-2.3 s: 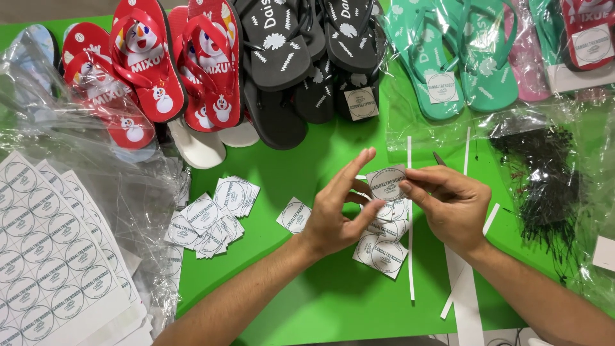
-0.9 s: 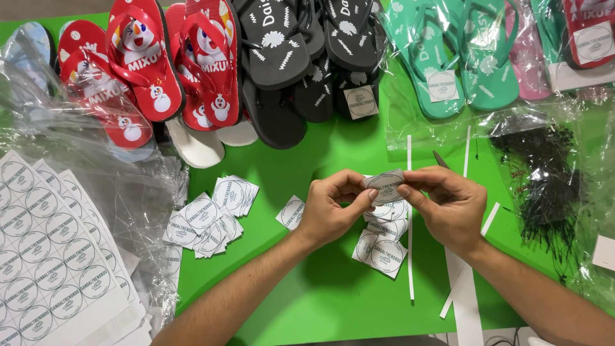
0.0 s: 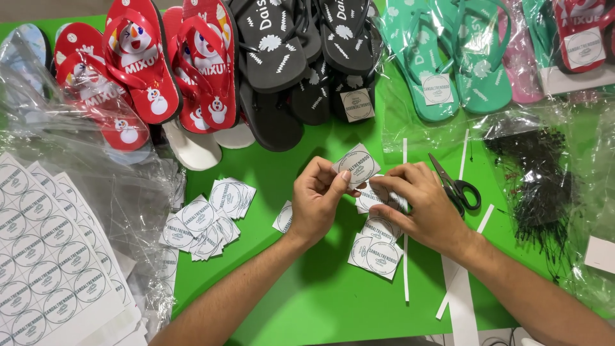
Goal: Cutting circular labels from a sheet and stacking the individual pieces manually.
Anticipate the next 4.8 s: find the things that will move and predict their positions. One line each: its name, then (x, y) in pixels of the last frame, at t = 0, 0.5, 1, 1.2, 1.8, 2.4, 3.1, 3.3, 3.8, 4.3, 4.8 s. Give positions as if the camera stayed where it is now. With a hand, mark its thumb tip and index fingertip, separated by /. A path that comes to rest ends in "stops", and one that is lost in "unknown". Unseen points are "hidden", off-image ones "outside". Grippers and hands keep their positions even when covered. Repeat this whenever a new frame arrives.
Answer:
stack of cut square labels: (357, 166) (355, 166) (370, 177) (372, 179) (388, 183) (387, 182) (385, 182) (384, 181) (384, 181) (384, 183) (363, 171)
square label with round logo: (394, 202) (394, 199) (402, 174) (404, 175) (393, 181) hidden hidden hidden hidden hidden hidden
left hand: (346, 173)/(343, 177) (346, 171)/(343, 176) (364, 184)/(357, 188) (366, 187)/(359, 191) (374, 196)/(370, 195) (371, 194)/(368, 192) (370, 192)/(369, 189) (369, 191)/(367, 188) (370, 192)/(368, 188) (372, 191)/(369, 188) (352, 176)/(350, 176)
right hand: (373, 205)/(372, 181) (377, 201)/(380, 194) (404, 179)/(418, 162) (403, 174)/(414, 157) (393, 184)/(409, 187) (392, 191)/(411, 201) (395, 181)/(407, 180) (394, 185)/(408, 181) (392, 186)/(401, 167) (400, 180)/(404, 164) (372, 205)/(383, 184)

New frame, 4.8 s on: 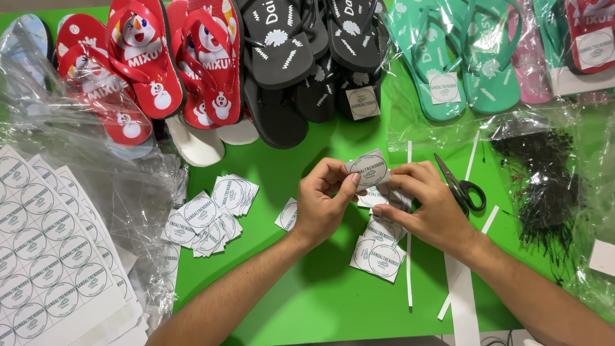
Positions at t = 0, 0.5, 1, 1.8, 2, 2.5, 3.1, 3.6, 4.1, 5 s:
stack of cut square labels: (368, 170) (369, 170) (362, 164) (368, 169) (374, 176) (389, 191) (393, 192) (394, 189) (395, 188) (391, 186)
square label with round logo: (373, 197) (377, 196) (396, 173) (415, 189) (409, 190) (405, 191) hidden hidden hidden hidden
short thin white paper strip: hidden hidden hidden (396, 173) (383, 168) stops
left hand: (357, 175)/(355, 175) (359, 176)/(355, 178) (350, 171)/(349, 172) (358, 175)/(353, 177) (367, 180)/(361, 181) (375, 190)/(376, 185) (377, 193)/(377, 186) (376, 193)/(378, 185) (378, 195)/(379, 186) (380, 196)/(378, 167)
right hand: (376, 205)/(388, 183) (376, 205)/(380, 190) (414, 177)/(410, 170) (415, 177)/(420, 167) (402, 183)/(423, 155) (394, 196)/(431, 158) (409, 183)/(424, 161) (405, 182)/(418, 165) (406, 182)/(418, 169) (388, 205)/(392, 165)

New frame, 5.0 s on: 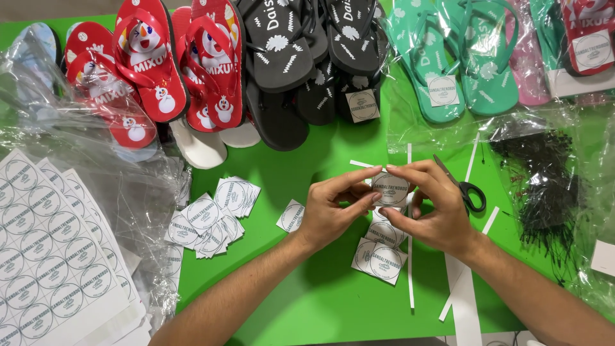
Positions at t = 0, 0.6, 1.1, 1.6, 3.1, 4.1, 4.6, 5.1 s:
stack of cut square labels: (390, 187) (390, 189) (390, 189) (392, 189) (373, 173) (385, 183) (393, 186) (392, 189)
square label with round logo: hidden hidden hidden hidden (390, 188) (406, 183) (398, 189) hidden
left hand: (379, 197)/(378, 168) (375, 194)/(372, 163) (374, 192)/(374, 165) (376, 196)/(376, 168) (364, 179)/(356, 161) (372, 186)/(368, 169) (375, 192)/(374, 173) (376, 195)/(375, 176)
right hand: (388, 206)/(391, 167) (386, 205)/(391, 163) (386, 215)/(390, 168) (386, 202)/(387, 169) (403, 181)/(401, 178) (403, 184)/(416, 166) (398, 190)/(414, 163) (399, 193)/(431, 161)

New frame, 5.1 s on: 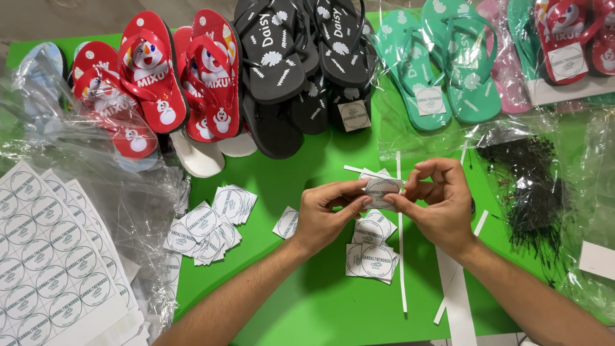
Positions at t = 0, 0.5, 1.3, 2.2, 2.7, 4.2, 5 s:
stack of cut square labels: (382, 193) (380, 190) (364, 180) (363, 179) (374, 187) (381, 191) (380, 191)
square label with round logo: (376, 228) (376, 228) (371, 231) (377, 211) (391, 186) hidden hidden
left hand: (367, 199)/(366, 181) (365, 197)/(363, 179) (353, 187)/(347, 170) (353, 186)/(347, 170) (363, 194)/(360, 178) (364, 197)/(359, 175) (365, 197)/(363, 183)
right hand: (390, 198)/(419, 166) (391, 190)/(403, 165) (363, 235)/(364, 220) (388, 200)/(389, 204) (393, 190)/(409, 174) (401, 184)/(408, 177) (389, 193)/(394, 175)

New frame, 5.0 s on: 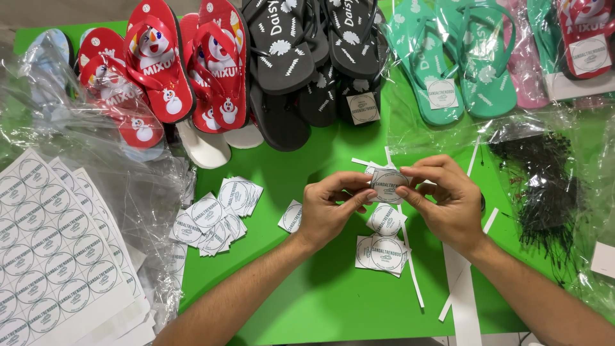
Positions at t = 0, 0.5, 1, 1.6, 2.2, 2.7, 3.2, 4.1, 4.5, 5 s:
stack of cut square labels: (388, 185) (388, 186) (388, 186) (389, 187) (392, 192) (387, 199) (376, 182) (370, 173) stops
small pile of cut labels: (381, 254) (381, 254) (381, 254) (381, 254) (381, 254) (381, 254) (381, 254) (381, 254) (371, 249) (367, 241)
left hand: (373, 191)/(371, 177) (373, 192)/(371, 177) (372, 192)/(371, 175) (373, 193)/(371, 178) (380, 207)/(376, 178) (375, 197)/(382, 179) (365, 188)/(359, 159) (357, 179)/(349, 155) stops
right hand: (398, 187)/(403, 169) (392, 200)/(402, 169) (390, 199)/(395, 170) (386, 203)/(395, 183) (387, 206)/(394, 191) (384, 211)/(391, 203) (405, 195)/(411, 163) (379, 223)/(381, 212) (377, 214)/(381, 207) (375, 218)/(388, 206)

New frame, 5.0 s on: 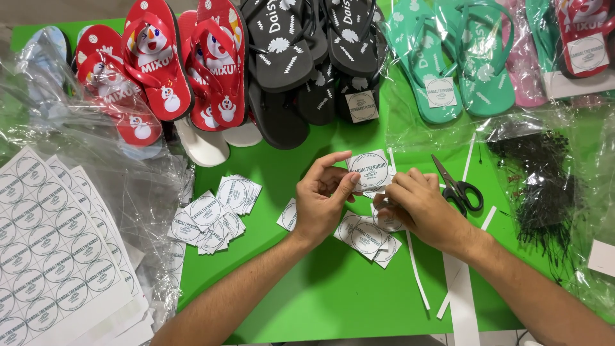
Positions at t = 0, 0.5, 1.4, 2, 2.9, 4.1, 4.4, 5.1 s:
stack of cut square labels: (369, 171) (369, 172) (370, 171) (378, 181) (384, 186) (394, 205) (396, 215) (390, 214)
square label with round logo: (388, 216) (392, 217) (392, 201) (404, 180) hidden hidden hidden hidden
left hand: (356, 176)/(348, 153) (356, 177)/(348, 153) (357, 177)/(351, 154) (369, 185)/(365, 162) (373, 189)/(371, 167) (384, 214)/(379, 209) (386, 225)/(378, 228) (392, 210)/(395, 217)
right hand: (375, 216)/(388, 203) (381, 224)/(383, 209) (399, 196)/(402, 199) (405, 182)/(416, 165) (388, 201)/(403, 169) (386, 224)/(396, 214) (385, 234)/(396, 222) (380, 231)/(389, 224)

